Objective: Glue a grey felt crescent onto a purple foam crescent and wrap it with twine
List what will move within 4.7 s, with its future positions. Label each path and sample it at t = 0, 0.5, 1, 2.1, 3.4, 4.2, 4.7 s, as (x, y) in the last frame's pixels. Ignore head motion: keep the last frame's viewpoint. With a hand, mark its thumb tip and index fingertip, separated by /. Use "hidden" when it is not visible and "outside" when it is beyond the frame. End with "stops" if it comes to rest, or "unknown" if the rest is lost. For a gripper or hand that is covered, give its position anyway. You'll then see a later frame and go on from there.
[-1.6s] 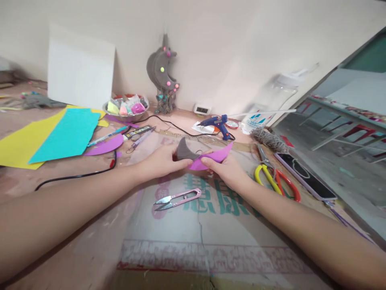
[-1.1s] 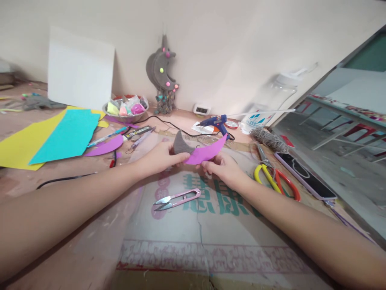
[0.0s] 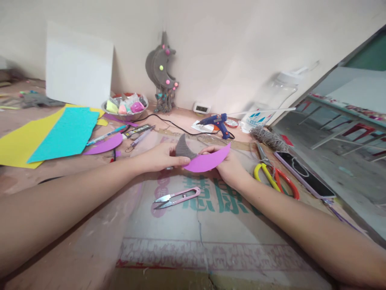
purple and grey crescent: (202, 162) (203, 166) (196, 147) (196, 155) (195, 153) (194, 152) (194, 157)
pink thread snips: (177, 197) (177, 197) (177, 197) (210, 148) (212, 152) (213, 152) (209, 154)
left hand: (191, 161)/(186, 163) (192, 165)/(185, 169) (188, 142)/(182, 157) (189, 150)/(183, 160) (187, 153)/(178, 158) (186, 150)/(178, 157) (193, 160)/(193, 141)
right hand: (204, 156)/(200, 155) (202, 155)/(198, 155) (191, 202)/(183, 184) (211, 152)/(211, 147) (210, 155)/(209, 147) (209, 155)/(209, 148) (205, 158)/(204, 147)

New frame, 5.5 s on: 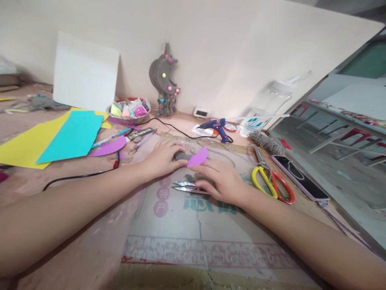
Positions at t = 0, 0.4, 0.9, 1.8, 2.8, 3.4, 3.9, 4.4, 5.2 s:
purple and grey crescent: (194, 160) (200, 158) (202, 156) (201, 163) (196, 152) (196, 148) (195, 147) (190, 145) (189, 147)
blue hot glue gun: (215, 126) (215, 126) (215, 126) (215, 126) (215, 126) (216, 126) (220, 118) (231, 143) (220, 153)
strand of grey twine: (200, 146) (200, 146) (201, 144) (204, 141) (195, 168) stops
left hand: (188, 162)/(186, 153) (189, 159)/(189, 158) (189, 149)/(186, 157) (192, 152)/(185, 161) (189, 146)/(179, 156) (189, 147)/(180, 156) (188, 146)/(180, 154) (185, 144)/(177, 151) (185, 145)/(177, 153)
right hand: (195, 185)/(191, 171) (208, 154)/(208, 155) (204, 158)/(203, 163) (205, 164)/(203, 137) (226, 187)/(219, 187) (219, 134)/(220, 131) (215, 126)/(216, 127) (223, 147)/(217, 152) (212, 158)/(213, 163)

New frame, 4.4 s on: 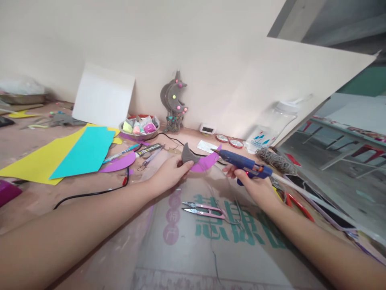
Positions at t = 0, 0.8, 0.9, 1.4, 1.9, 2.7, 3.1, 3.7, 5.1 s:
blue hot glue gun: (242, 164) (230, 172) (229, 173) (229, 172) (229, 172) (230, 172) (231, 171) (231, 171) (219, 143)
right hand: (234, 167)/(227, 171) (222, 177)/(222, 182) (222, 177)/(221, 181) (221, 178)/(220, 177) (222, 178)/(220, 178) (222, 176)/(226, 179) (223, 175)/(225, 177) (223, 175)/(225, 176) (218, 146)/(222, 149)

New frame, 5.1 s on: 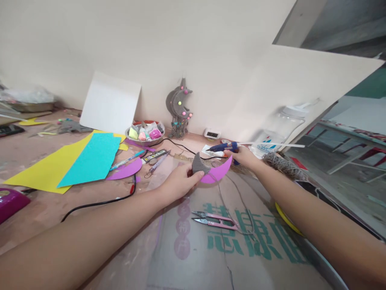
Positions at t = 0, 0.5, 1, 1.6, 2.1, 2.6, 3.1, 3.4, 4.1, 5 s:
purple and grey crescent: (212, 174) (211, 173) (212, 175) (218, 187) (221, 189) (221, 189) (221, 190) (220, 188) (216, 176) (213, 180)
strand of grey twine: (223, 200) (232, 177) (224, 179) (228, 164) (223, 169) (221, 178) (220, 178) (220, 176) (227, 191) (215, 189)
left hand: (205, 173)/(198, 177) (204, 172)/(195, 179) (205, 173)/(196, 181) (209, 182)/(199, 187) (210, 182)/(199, 187) (209, 183)/(200, 186) (210, 184)/(199, 188) (211, 182)/(202, 187) (207, 175)/(197, 183) (208, 170)/(203, 175)
right hand: (224, 152)/(227, 154) (236, 166)/(239, 172) (221, 182)/(220, 183) (236, 164)/(235, 166) (226, 177)/(220, 170) (223, 179)/(219, 178) (219, 178)/(220, 180) (219, 179)/(219, 180) (226, 176)/(219, 172) (222, 191)/(219, 187)

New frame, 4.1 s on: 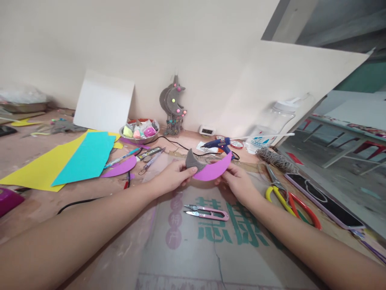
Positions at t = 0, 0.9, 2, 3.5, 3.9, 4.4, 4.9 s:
purple and grey crescent: (207, 171) (205, 174) (197, 181) (201, 183) stops
strand of grey twine: (218, 184) (206, 182) (205, 181) (219, 159) (225, 177) stops
left hand: (199, 169)/(189, 177) (199, 164)/(196, 170) (198, 166)/(189, 176) stops
right hand: (218, 170)/(211, 167) (214, 184)/(210, 181) (206, 178)/(205, 184) (226, 159)/(224, 161) (231, 158)/(230, 156) (222, 154)/(224, 150) (220, 149)/(225, 149)

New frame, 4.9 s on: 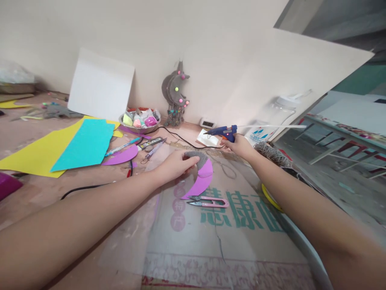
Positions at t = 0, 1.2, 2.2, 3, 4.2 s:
blue hot glue gun: (224, 131) (235, 173) (230, 177) (229, 177) (232, 174)
right hand: (222, 142)/(226, 141) (226, 178)/(226, 185) (220, 183)/(229, 185) (220, 182)/(223, 183) (222, 178)/(222, 177)

